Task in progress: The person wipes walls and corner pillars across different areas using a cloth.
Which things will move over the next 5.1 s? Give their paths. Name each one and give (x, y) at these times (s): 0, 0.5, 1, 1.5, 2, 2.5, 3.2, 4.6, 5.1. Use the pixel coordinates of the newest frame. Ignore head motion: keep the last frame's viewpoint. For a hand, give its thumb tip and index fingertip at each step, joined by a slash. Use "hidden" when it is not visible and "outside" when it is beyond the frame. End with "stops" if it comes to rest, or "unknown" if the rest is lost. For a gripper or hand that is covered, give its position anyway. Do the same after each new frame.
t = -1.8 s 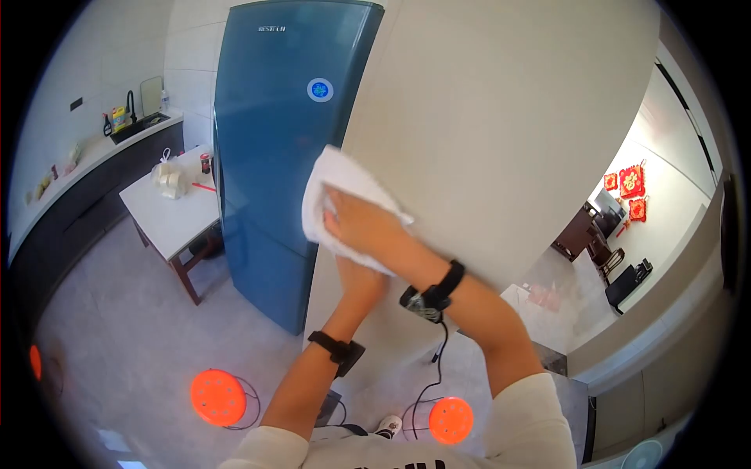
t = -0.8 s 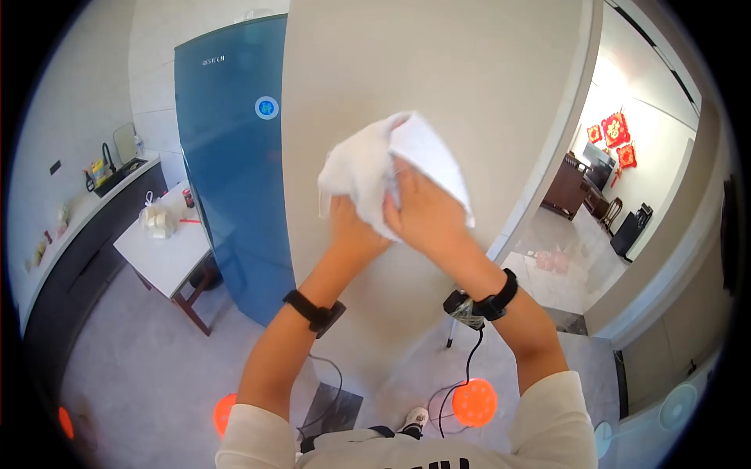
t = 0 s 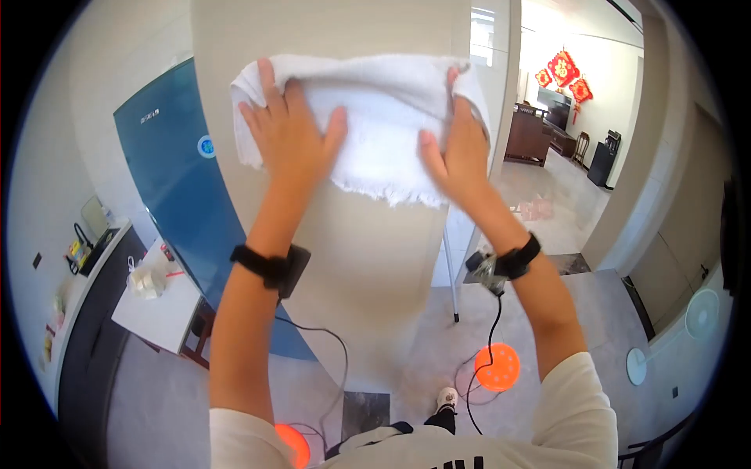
white cloth towel: (370, 123) (375, 176) (381, 204) (402, 145) (401, 236) (398, 256) (373, 297) (289, 281) (327, 340)
left hand: (340, 113)/(296, 81) (346, 175)/(310, 139) (371, 200)/(344, 181) (418, 147)/(391, 124) (422, 248)/(402, 241) (383, 259)/(377, 250) (358, 305)/(353, 292) (281, 282)/(283, 275) (332, 341)/(316, 340)
right hand: (427, 130)/(452, 88) (426, 189)/(469, 142) (428, 194)/(456, 155) (447, 160)/(453, 138) (431, 261)/(432, 238) (430, 253)/(451, 214) (381, 304)/(369, 289) (270, 285)/(255, 271) (315, 351)/(304, 343)

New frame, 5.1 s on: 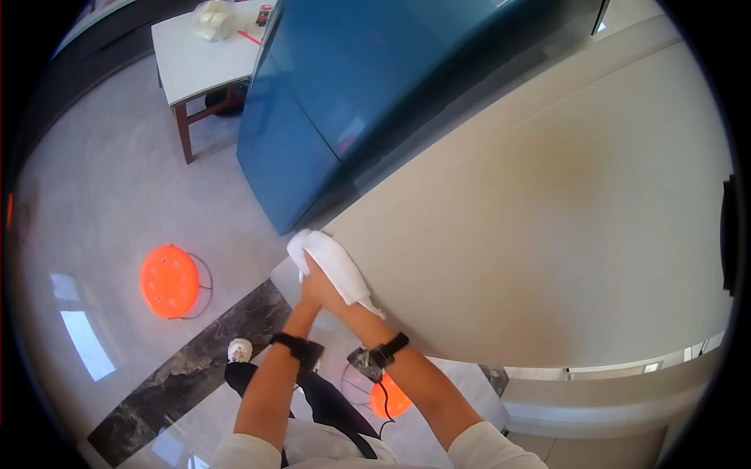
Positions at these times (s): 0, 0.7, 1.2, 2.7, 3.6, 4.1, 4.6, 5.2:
white cloth towel: (333, 265) (387, 313) (358, 356) hidden hidden hidden hidden hidden
left hand: (333, 266)/(318, 247) (393, 320)/(384, 301) (335, 360)/(324, 346) unknown
right hand: (314, 269)/(312, 247) (398, 353)/(401, 336) (390, 352)/(388, 331) unknown

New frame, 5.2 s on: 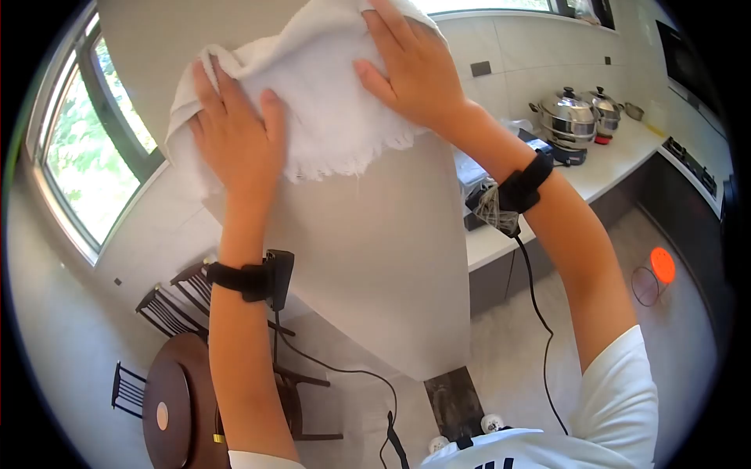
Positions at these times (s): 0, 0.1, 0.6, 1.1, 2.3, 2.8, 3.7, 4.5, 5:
white cloth towel: (319, 100) (317, 103) (356, 177) (418, 288) (268, 189) (265, 224) (243, 209) (275, 240) (313, 280)
left hand: (270, 94)/(219, 62) (271, 93)/(221, 60) (335, 172)/(299, 134) (411, 299)/(406, 272) (273, 181)/(236, 155) (251, 222)/(210, 212) (244, 245)/(253, 238) (287, 283)/(280, 270) (322, 314)/(318, 303)
right hand: (362, 64)/(372, 11) (365, 75)/(374, 21) (405, 168)/(409, 131) (445, 289)/(426, 271) (271, 166)/(254, 151) (268, 193)/(229, 189) (192, 191)/(162, 175) (223, 222)/(215, 218) (266, 270)/(271, 260)

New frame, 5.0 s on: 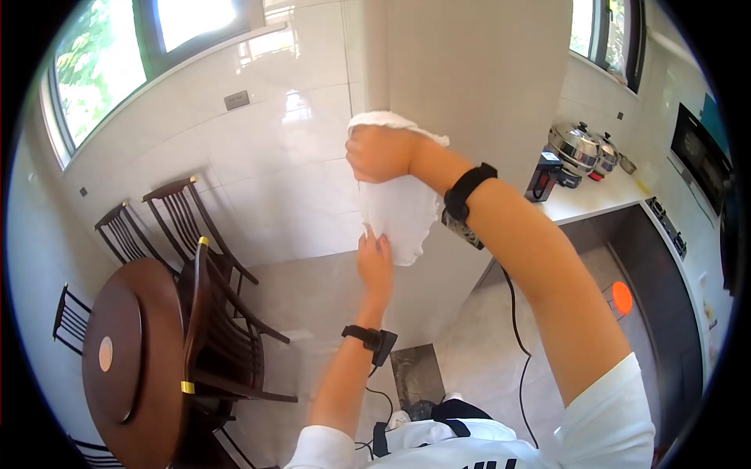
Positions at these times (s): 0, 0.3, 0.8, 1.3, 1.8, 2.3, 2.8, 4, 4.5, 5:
white cloth towel: (397, 193) (395, 206) (391, 264) (476, 106) (455, 207) (464, 241) (516, 162) (499, 178) (438, 273) (358, 390)
left hand: (381, 237)/(374, 225) (383, 251)/(369, 239) (387, 291)/(374, 274) (455, 130)/(427, 88) (444, 232)/(435, 211) (455, 270)/(443, 242) (521, 153)/(516, 121) (492, 175)/(475, 143) (431, 285)/(423, 265) (331, 425)/(327, 418)
right hand: (359, 167)/(370, 157) (365, 181)/(373, 173) (384, 254)/(367, 246) (504, 106)/(515, 71) (477, 198)/(481, 177) (484, 243)/(475, 220) (527, 179)/(525, 164) (501, 182)/(506, 163) (445, 279)/(431, 262) (370, 350)/(369, 351)

